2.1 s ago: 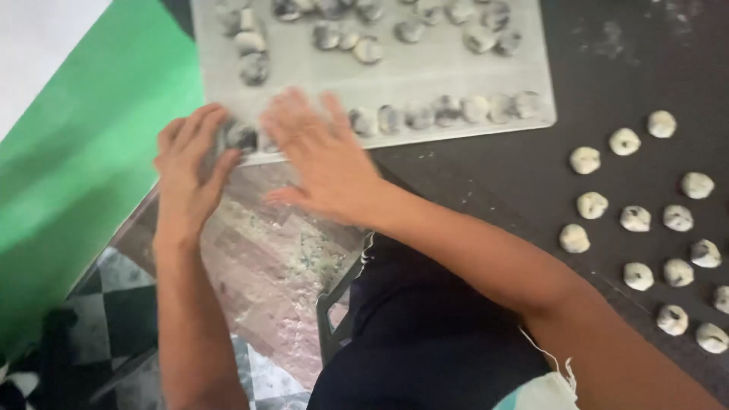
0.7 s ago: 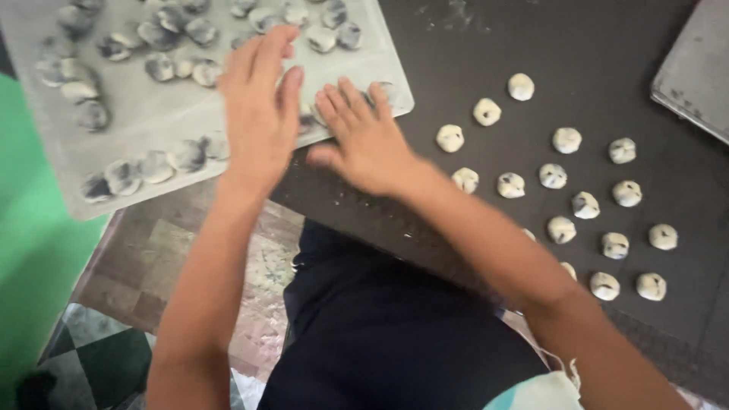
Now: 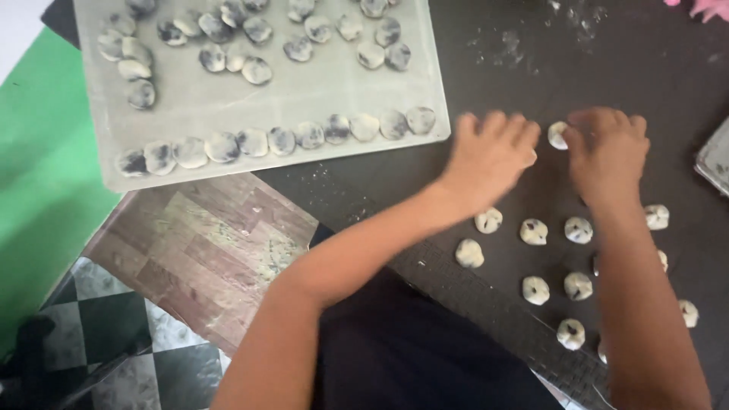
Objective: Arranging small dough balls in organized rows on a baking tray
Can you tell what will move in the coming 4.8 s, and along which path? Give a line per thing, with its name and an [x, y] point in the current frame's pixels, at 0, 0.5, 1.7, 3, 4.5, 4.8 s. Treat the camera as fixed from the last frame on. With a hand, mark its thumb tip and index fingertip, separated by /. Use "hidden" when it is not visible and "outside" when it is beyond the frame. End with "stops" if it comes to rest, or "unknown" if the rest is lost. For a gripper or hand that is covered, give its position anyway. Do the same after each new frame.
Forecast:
marbled dough ball: [396, 56] [395, 56] [409, 89] hidden [409, 90] [409, 90]
marbled dough ball: [370, 55] [374, 56] [391, 92] hidden [381, 96] [381, 96]
marbled dough ball: [387, 31] [387, 31] [387, 31] [354, 97] hidden hidden
marbled dough ball: [350, 27] [350, 27] [350, 27] [325, 97] [319, 101] [319, 101]
left hand: [525, 153]/[530, 128] [377, 56]/[358, 49] [392, 100]/[396, 73] [325, 96]/[320, 82] [278, 92]/[285, 59] [277, 40]/[265, 28]
right hand: [569, 129]/[573, 121] [394, 51]/[402, 43] [406, 110]/[414, 63] [356, 86]/[347, 79] [294, 159]/[312, 88] [304, 95]/[307, 86]

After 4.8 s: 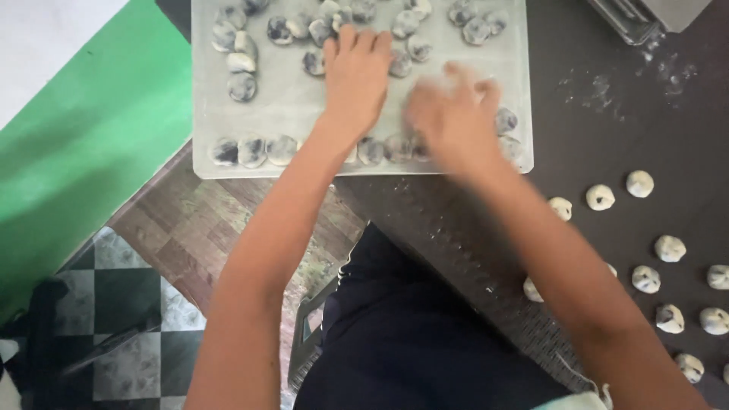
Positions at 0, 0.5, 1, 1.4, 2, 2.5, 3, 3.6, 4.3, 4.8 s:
marbled dough ball: [419, 48] [420, 65] [433, 104] [389, 120] hidden hidden [390, 121] stops
marbled dough ball: [400, 64] [400, 64] [391, 77] [364, 120] [362, 120] [362, 120] [362, 120] hidden hidden hidden
marbled dough ball: [353, 77] [353, 77] [353, 77] [353, 77] [353, 77] [355, 81] [368, 80] [335, 121] hidden hidden
marbled dough ball: [334, 64] [334, 64] [334, 64] [334, 64] [334, 64] [328, 63] [319, 62] [307, 119] [297, 124] [297, 124]
left hand: [392, 56]/[383, 43] [354, 65]/[358, 66] [393, 84]/[387, 60] [368, 115]/[364, 103] [356, 114]/[359, 91] [341, 63]/[344, 49] [329, 57]/[314, 62] [307, 110]/[301, 107] [278, 104]/[285, 84] [216, 43]/[213, 45]
right hand: [416, 113]/[413, 104] [420, 64]/[430, 48] [426, 108]/[429, 89] [392, 111]/[394, 106] [352, 170]/[380, 110] [357, 74]/[362, 60] [360, 87]/[356, 73] [333, 116]/[325, 110] [269, 175]/[297, 101] [293, 100]/[304, 105]

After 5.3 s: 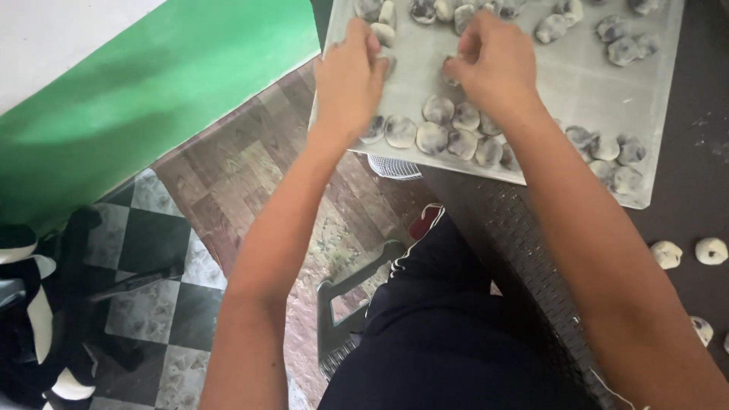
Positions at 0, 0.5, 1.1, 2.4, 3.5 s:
marbled dough ball: [453, 71] [410, 103] [412, 101] [406, 104] hidden
marbled dough ball: [385, 65] [381, 101] stops
left hand: [380, 62]/[372, 51] [375, 87]/[378, 76] [408, 133]/[399, 124] [299, 71]/[307, 39] [333, 78]/[344, 65]
right hand: [451, 69]/[467, 55] [415, 97]/[415, 83] [419, 110]/[421, 95] [383, 54]/[384, 34] [315, 134]/[341, 70]

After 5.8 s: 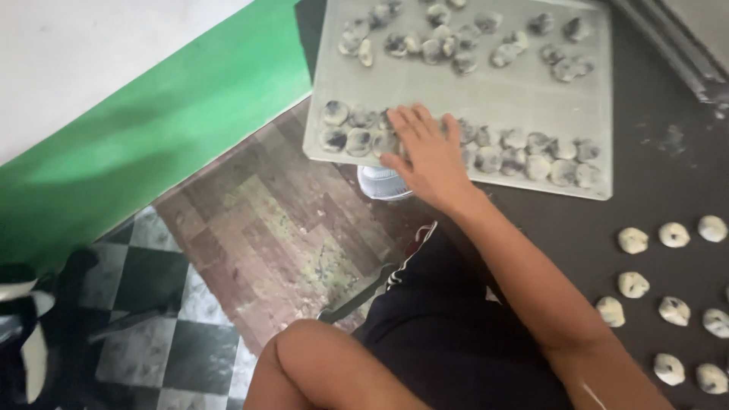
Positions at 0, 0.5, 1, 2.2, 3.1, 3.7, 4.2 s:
right hand: [380, 157]/[388, 112] [368, 147]/[373, 109] [327, 164]/[342, 99] [432, 156]/[454, 112] [478, 167]/[506, 122] [440, 159]/[462, 112] [442, 174]/[481, 117]

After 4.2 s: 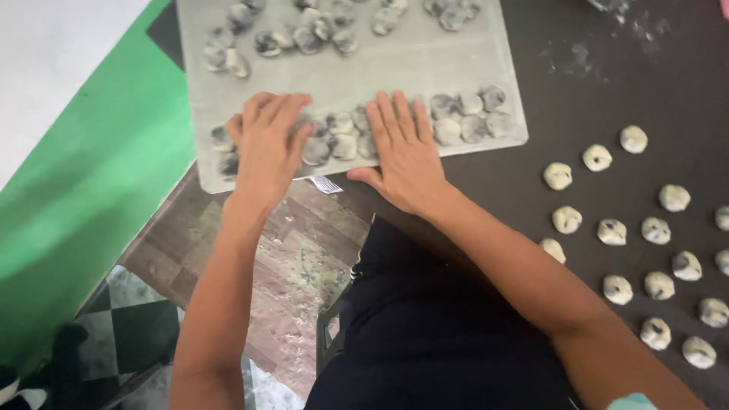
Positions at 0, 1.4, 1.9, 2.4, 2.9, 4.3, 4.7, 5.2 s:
marbled dough ball: [468, 8] outside [511, 23] [500, 74] [501, 69] hidden hidden [493, 80]
marbled dough ball: [452, 18] outside [468, 36] [480, 79] [473, 71] [471, 79] stops
marbled dough ball: [440, 5] [440, 5] [440, 5] [440, 5] [440, 5] [440, 5] [440, 5] [457, 25]
marbled dough ball: [397, 2] [397, 2] [397, 2] [397, 2] [397, 2] hidden [402, 8] [423, 21]
left hand: [313, 124]/[313, 102] [469, 6]/outside [466, 37]/[470, 18] [484, 70]/[480, 63] [476, 71]/[470, 64] [436, 39]/[439, 21] outside [424, 29]/[430, 12]
right hand: [343, 174]/[366, 102] outside [510, 28]/[507, 13] [508, 75]/[505, 60] [514, 66]/[502, 55] [468, 122]/[489, 60] outside [468, 29]/[467, 16]

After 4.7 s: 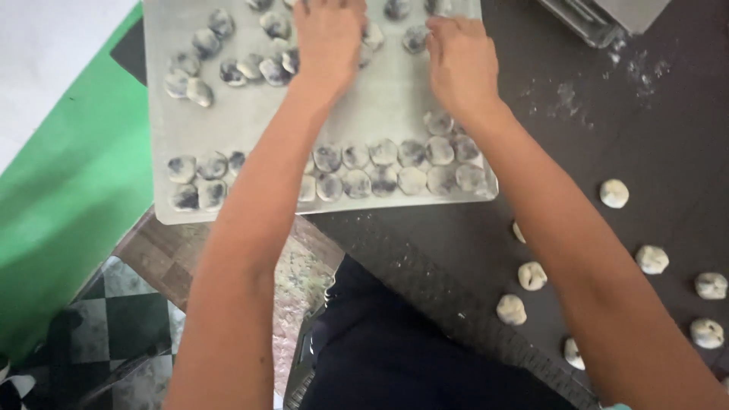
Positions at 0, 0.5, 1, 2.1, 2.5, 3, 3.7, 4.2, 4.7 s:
marbled dough ball: [416, 40] [422, 64] [407, 126] [401, 125] [398, 125] [398, 125] [398, 125] [398, 125] hidden
marbled dough ball: [371, 36] [382, 61] [390, 123] [376, 124] [376, 124] hidden hidden hidden hidden
marbled dough ball: [357, 52] [357, 52] [357, 52] [357, 52] [367, 69] [347, 126] hidden hidden hidden
marbled dough ball: [313, 40] [313, 40] [313, 40] [313, 40] [331, 54] [324, 125] [329, 130] [327, 128] [325, 126]
left hand: [361, 24]/[358, 19] [380, 71]/[385, 56] [389, 127]/[392, 118] [288, 28]/[292, 32] [329, 64]/[322, 32] [327, 132]/[322, 116] [324, 134]/[320, 117] [253, 84]/[251, 62] [286, 54]/[289, 52]
right hand: [432, 39]/[432, 37] [429, 72]/[429, 58] [412, 125]/[401, 118] [358, 54]/[363, 33] [362, 74]/[361, 69] [347, 131]/[336, 120] [306, 177]/[336, 117] [269, 188]/[301, 116] [308, 77]/[313, 70]

